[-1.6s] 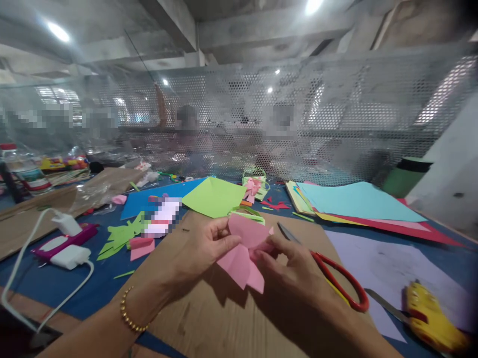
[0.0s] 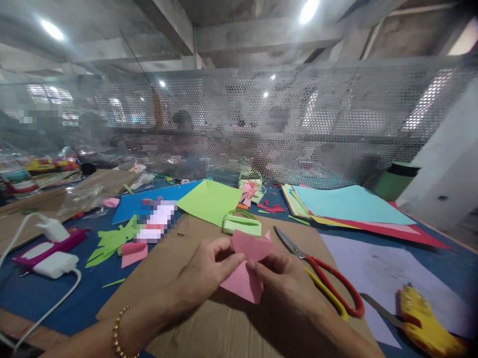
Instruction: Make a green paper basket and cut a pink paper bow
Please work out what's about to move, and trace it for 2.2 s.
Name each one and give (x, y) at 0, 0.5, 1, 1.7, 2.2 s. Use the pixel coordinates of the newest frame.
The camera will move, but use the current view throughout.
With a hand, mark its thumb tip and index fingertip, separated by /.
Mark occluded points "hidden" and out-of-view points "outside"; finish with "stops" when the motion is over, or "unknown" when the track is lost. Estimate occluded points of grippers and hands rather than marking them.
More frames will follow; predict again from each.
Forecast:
pink paper bow cutout: (248, 264) (245, 264) (245, 266) (240, 253) (240, 254)
left hand: (251, 256)/(249, 259) (253, 258)/(256, 256) (252, 262)/(255, 260) (242, 252)/(248, 249) (243, 254)/(245, 253)
right hand: (246, 260)/(241, 264) (247, 259)/(242, 264) (245, 258)/(244, 271) (245, 263)/(258, 285) (244, 265)/(259, 287)

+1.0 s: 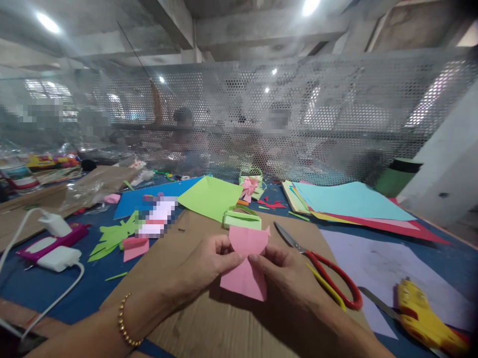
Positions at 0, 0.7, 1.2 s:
pink paper bow cutout: (246, 261) (240, 248) (241, 249)
left hand: (253, 256)/(256, 254) (243, 247)/(248, 243) (244, 248)/(245, 247)
right hand: (246, 252)/(244, 265) (245, 258)/(258, 279) (245, 259)/(259, 280)

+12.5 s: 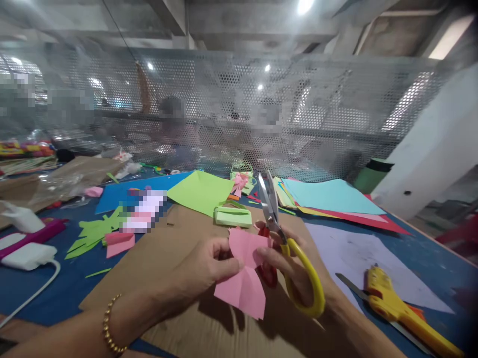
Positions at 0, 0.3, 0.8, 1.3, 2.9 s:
pink paper bow cutout: (243, 270) (243, 271) (245, 284) (244, 301) (215, 214)
red and yellow handled scissors: (283, 245) (277, 248) (277, 255) (268, 262) (280, 244)
left hand: (254, 264)/(258, 261) (253, 263)/(260, 261) (253, 285)/(266, 270) (240, 299)/(252, 301) (222, 211)/(217, 220)
right hand: (256, 245)/(256, 228) (252, 247)/(252, 231) (249, 262)/(246, 239) (247, 278)/(243, 253) (260, 238)/(260, 228)

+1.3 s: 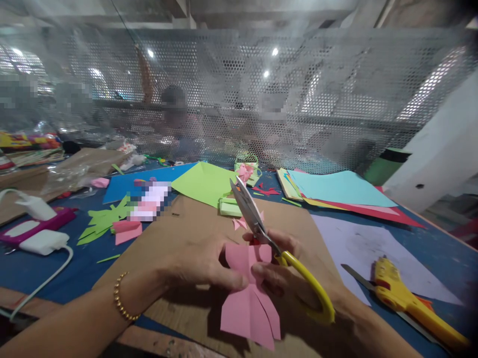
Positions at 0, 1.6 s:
pink paper bow cutout: (249, 288) (221, 204)
red and yellow handled scissors: (275, 253) (287, 235)
left hand: (246, 287)/(258, 288) (228, 202)/(223, 210)
right hand: (253, 267)/(248, 243) (266, 228)/(265, 219)

